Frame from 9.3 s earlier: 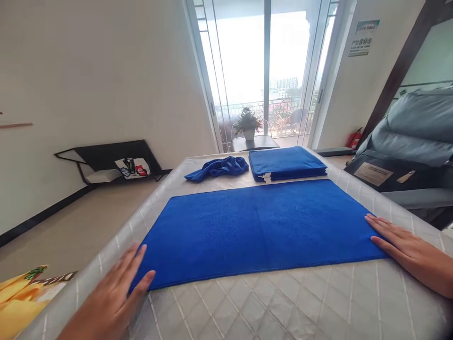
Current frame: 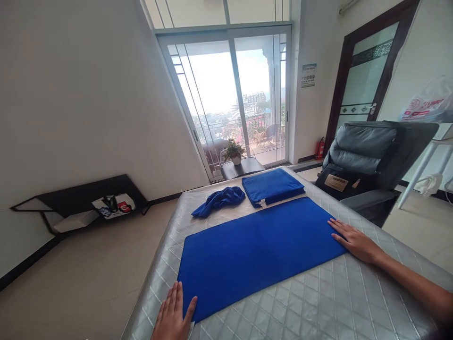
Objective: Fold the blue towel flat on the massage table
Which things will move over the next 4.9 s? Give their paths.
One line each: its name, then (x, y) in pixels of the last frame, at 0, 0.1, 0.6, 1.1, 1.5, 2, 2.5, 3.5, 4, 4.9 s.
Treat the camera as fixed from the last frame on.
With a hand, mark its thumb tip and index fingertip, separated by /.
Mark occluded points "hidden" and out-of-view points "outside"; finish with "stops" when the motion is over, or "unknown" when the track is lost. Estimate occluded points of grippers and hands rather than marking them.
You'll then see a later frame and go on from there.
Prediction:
left hand: (192, 304)/(182, 284) (191, 302)/(180, 284) (196, 299)/(182, 282) (234, 302)/(226, 280) (233, 334)/(222, 305) outside/(220, 327) (264, 237)/(258, 229) (186, 278)/(186, 262) unknown
right hand: (332, 235)/(327, 222) (332, 235)/(327, 222) (333, 235)/(326, 221) (326, 268)/(314, 249) (343, 293)/(327, 265) (349, 308)/(329, 279) (263, 243)/(256, 231) (316, 222)/(314, 213) (315, 225)/(312, 216) (278, 237)/(272, 226)

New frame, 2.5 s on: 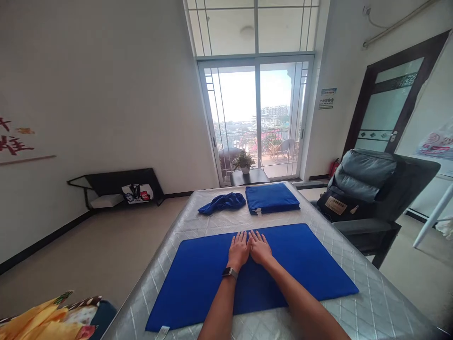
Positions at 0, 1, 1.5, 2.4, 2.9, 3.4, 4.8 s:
left hand: (252, 239)/(249, 232) (184, 260)/(186, 248) unknown
right hand: (250, 244)/(247, 234) (302, 237)/(304, 228) (303, 240)/(303, 232) (263, 241)/(261, 232) (262, 239)/(262, 230) unknown

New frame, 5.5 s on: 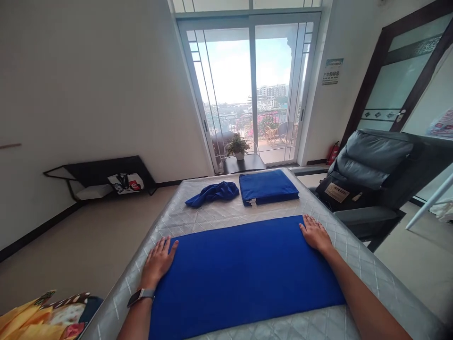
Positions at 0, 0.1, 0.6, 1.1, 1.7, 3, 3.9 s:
left hand: (177, 243)/(169, 236) (176, 244)/(167, 237) (176, 242)/(168, 235) (240, 240)/(238, 230) (214, 241)/(210, 231) (241, 261)/(238, 246) (235, 283)/(230, 262)
right hand: (302, 225)/(305, 215) (302, 225)/(304, 215) (303, 224)/(304, 215) (240, 239)/(240, 227) (269, 230)/(271, 219) (247, 261)/(247, 244) (252, 281)/(249, 259)

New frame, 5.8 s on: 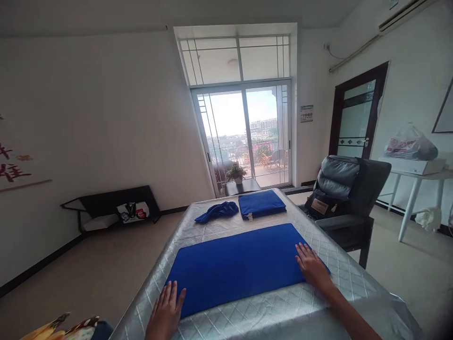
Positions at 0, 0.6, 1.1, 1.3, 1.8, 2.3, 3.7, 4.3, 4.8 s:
right hand: (296, 258)/(294, 246) (244, 267)/(243, 254) (295, 253)/(295, 242) (298, 253)/(298, 242) (274, 248)/(273, 239) (243, 257)/(245, 246) (270, 243)/(270, 234) (239, 243)/(239, 235) (239, 242)/(241, 234)

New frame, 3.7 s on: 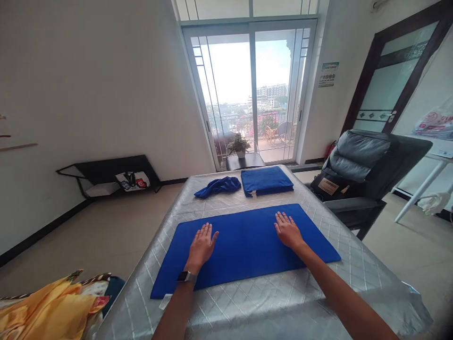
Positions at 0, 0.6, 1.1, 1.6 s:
left hand: (217, 234)/(210, 225) (245, 221)/(242, 213) (215, 224)/(211, 217) (209, 226)/(206, 218)
right hand: (277, 225)/(276, 215) (242, 222)/(242, 214) (242, 221)/(245, 212) (254, 219)/(255, 211)

